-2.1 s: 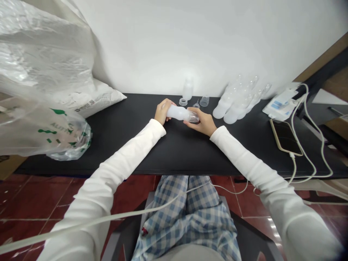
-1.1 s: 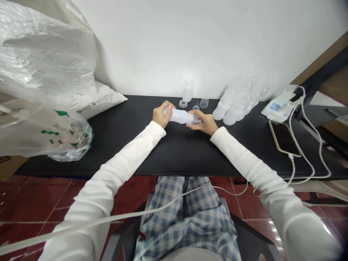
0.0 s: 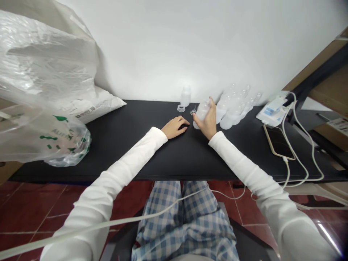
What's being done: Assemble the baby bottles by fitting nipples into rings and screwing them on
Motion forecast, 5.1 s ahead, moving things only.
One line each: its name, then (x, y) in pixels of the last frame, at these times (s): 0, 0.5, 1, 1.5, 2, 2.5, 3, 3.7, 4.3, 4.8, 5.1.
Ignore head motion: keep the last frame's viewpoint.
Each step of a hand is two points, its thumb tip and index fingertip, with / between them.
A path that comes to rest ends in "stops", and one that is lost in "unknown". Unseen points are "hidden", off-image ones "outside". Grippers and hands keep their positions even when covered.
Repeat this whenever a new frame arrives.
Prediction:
assembled baby bottle with cap: (202, 114) (211, 113) (214, 111) (218, 108) stops
white screw ring: (181, 109) (181, 109) (181, 109) (181, 109) (181, 109) (182, 109) (178, 114) (184, 118) stops
clear silicone nipple: (194, 111) (194, 111) (194, 111) (194, 111) (194, 111) (194, 110) (190, 111) (187, 117) stops
left hand: (187, 128)/(190, 125) (186, 128)/(189, 125) (186, 127)/(189, 125) (185, 127)/(189, 125) (179, 119)/(181, 110) (181, 115)/(184, 108) (176, 109)/(175, 113) (184, 114)/(184, 114) (185, 121)/(182, 115) stops
right hand: (193, 112)/(209, 94) (204, 110)/(209, 94) (207, 108)/(210, 94) (210, 107)/(215, 93) (199, 112)/(198, 100) (192, 115)/(190, 111) (188, 117)/(184, 114) (185, 120)/(185, 114) (185, 121)/(187, 113) (185, 123)/(184, 119) (186, 122)/(185, 119)

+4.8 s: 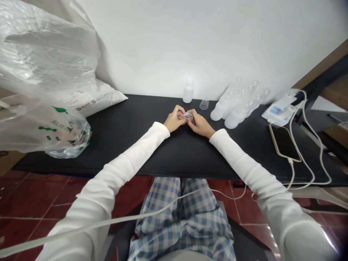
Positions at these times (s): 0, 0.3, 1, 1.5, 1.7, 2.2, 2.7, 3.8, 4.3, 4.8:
left hand: (188, 120)/(183, 114) (188, 119)/(183, 114) (189, 113)/(185, 112) (189, 115)/(184, 114) (188, 116)/(184, 114) (188, 113)/(185, 113) (188, 115)/(186, 116) stops

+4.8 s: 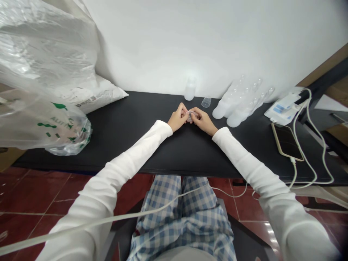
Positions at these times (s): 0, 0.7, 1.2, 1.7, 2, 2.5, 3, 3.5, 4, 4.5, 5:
left hand: (191, 114)/(186, 113) (191, 118)/(188, 112) (190, 118)/(186, 112) (189, 118)/(186, 112) (189, 117)/(186, 112) (191, 113)/(187, 112) (192, 113)/(187, 112) (191, 113)/(187, 110) (185, 112)/(185, 109) (191, 108)/(189, 111) (187, 102)/(187, 113)

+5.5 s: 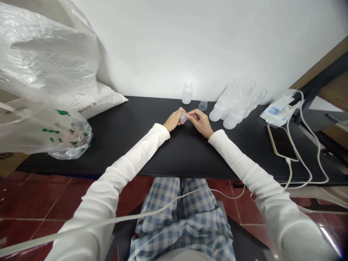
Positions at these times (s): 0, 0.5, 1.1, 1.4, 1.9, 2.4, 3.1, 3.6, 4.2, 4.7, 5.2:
white screw ring: (183, 117) (182, 117) (187, 113) (189, 114) (190, 115) (192, 113) (189, 109) (188, 112) (187, 113) (190, 116) (189, 112)
clear silicone nipple: (186, 117) (186, 117) (191, 113) (193, 114) (193, 115) (196, 113) (194, 110) (193, 112) (192, 113) (194, 117) (193, 112)
frosted baby bottle body: (187, 94) (187, 94) (187, 94) (187, 94) (188, 93) (190, 91) (176, 110) (177, 113) stops
left hand: (184, 104)/(185, 118) (183, 102)/(185, 118) (176, 104)/(177, 102) (185, 98)/(176, 87) (186, 98)/(183, 95) (193, 100)/(187, 93) (171, 116)/(173, 106) (179, 119)/(179, 107) (179, 120)/(178, 108) stops
right hand: (186, 115)/(188, 116) (185, 116)/(188, 117) (190, 117)/(191, 111) (190, 116)/(193, 112) (190, 111)/(197, 114) (193, 108)/(199, 113) (192, 112)/(193, 107) (190, 115)/(190, 110) (190, 115)/(189, 111) (194, 109)/(195, 124) (188, 119)/(188, 107)

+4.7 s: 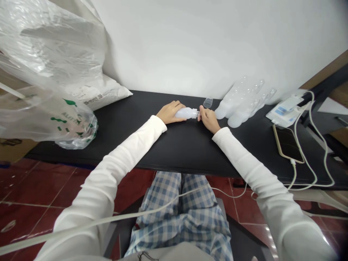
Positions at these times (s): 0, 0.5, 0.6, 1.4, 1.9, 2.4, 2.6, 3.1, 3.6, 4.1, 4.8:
white screw ring: (195, 113) (194, 109) (194, 109) (195, 112) (196, 116) (196, 112) (196, 113) (199, 116) (182, 97) (189, 107) (190, 106)
clear silicone nipple: (198, 114) (198, 109) (198, 110) (200, 112) (200, 116) (200, 113) (201, 113) (193, 104) (186, 96) (195, 107) (195, 106)
frosted baby bottle body: (184, 113) (183, 110) (183, 110) (184, 112) (186, 114) (184, 113) (185, 113) (188, 115) (173, 102) (180, 107) (180, 107)
clear plastic bottle cap: (208, 103) (208, 103) (208, 103) (208, 103) (208, 103) (208, 103) (208, 103) (208, 103) (208, 103) (204, 104) (200, 105)
left hand: (186, 120)/(185, 109) (186, 117)/(183, 107) (185, 117)/(183, 107) (186, 119)/(185, 109) (187, 121)/(189, 109) (188, 120)/(188, 108) (188, 120)/(188, 108) (190, 121)/(190, 109) (176, 107)/(171, 99) (180, 113)/(180, 103) (181, 113)/(180, 103)
right hand: (200, 105)/(199, 121) (193, 116)/(193, 104) (193, 116)/(193, 105) (193, 112)/(194, 108) (192, 113)/(200, 119) (190, 116)/(193, 109) (190, 115)/(194, 110) (201, 104)/(199, 113) (201, 108)/(202, 97) (199, 107)/(200, 98) (198, 108)/(201, 101)

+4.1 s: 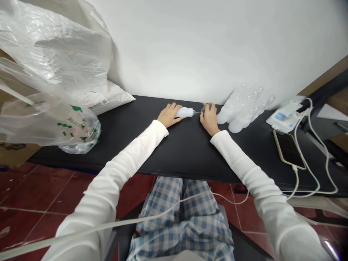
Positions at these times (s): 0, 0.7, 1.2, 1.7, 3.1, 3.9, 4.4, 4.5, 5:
white screw ring: (190, 112) (191, 111) (194, 114) (192, 115) (197, 118) (197, 121) (195, 116) (195, 117) (196, 120)
clear silicone nipple: (196, 112) (196, 111) (198, 114) (197, 115) (202, 119) (200, 118) (199, 117) (199, 117) (200, 120)
frosted baby bottle body: (182, 112) (181, 112) (183, 114) (182, 114) (187, 118) stops
clear plastic bottle cap: (205, 109) (202, 111) (201, 114) (200, 115) (202, 119) (201, 121) (200, 117) (200, 118) (201, 120)
left hand: (182, 118)/(182, 108) (182, 118)/(182, 108) (184, 120)/(184, 109) (183, 120)/(183, 110) (190, 124)/(188, 112) (188, 127)/(187, 116) (186, 122)/(184, 115) (186, 122)/(184, 116) (188, 126)/(185, 116)
right hand: (200, 112)/(201, 104) (199, 113)/(202, 106) (195, 118)/(198, 110) (194, 119)/(197, 112) (206, 110)/(200, 117) (200, 112)/(199, 119) (199, 115)/(196, 111) (198, 116)/(195, 113) (199, 118)/(198, 117)

